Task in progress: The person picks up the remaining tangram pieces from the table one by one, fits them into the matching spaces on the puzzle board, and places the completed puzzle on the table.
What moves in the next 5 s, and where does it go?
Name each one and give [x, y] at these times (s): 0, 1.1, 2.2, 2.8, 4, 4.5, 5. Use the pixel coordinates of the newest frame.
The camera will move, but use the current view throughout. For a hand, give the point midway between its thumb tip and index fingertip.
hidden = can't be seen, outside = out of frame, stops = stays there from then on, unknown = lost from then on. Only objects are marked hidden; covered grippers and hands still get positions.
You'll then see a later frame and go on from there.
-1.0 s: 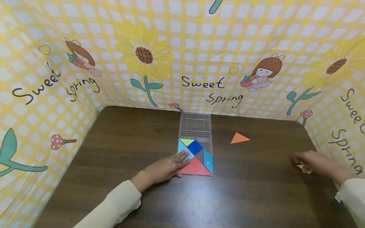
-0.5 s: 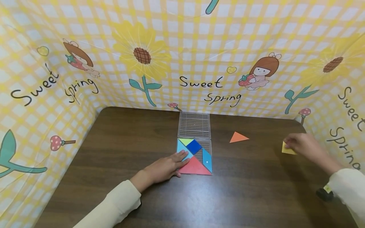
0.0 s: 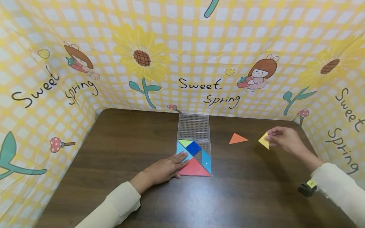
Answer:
small yellow triangle piece: [265, 141] [234, 135] [205, 148] [199, 155] stops
right hand: [259, 136] [229, 131] [199, 142] [194, 149] [194, 151] [194, 151] [212, 138]

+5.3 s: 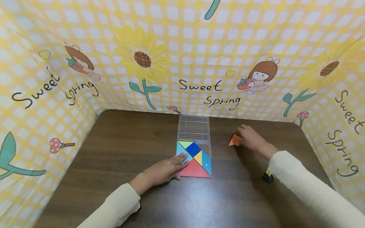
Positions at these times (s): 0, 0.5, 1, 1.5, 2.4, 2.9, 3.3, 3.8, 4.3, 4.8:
orange triangle piece: [236, 140] [236, 140] [236, 141] [237, 136] [228, 128] [219, 129] [210, 134] [205, 144] [204, 147] [204, 147]
right hand: [228, 138] [227, 140] [228, 139] [228, 133] [221, 126] [212, 126] [204, 131] [198, 141] stops

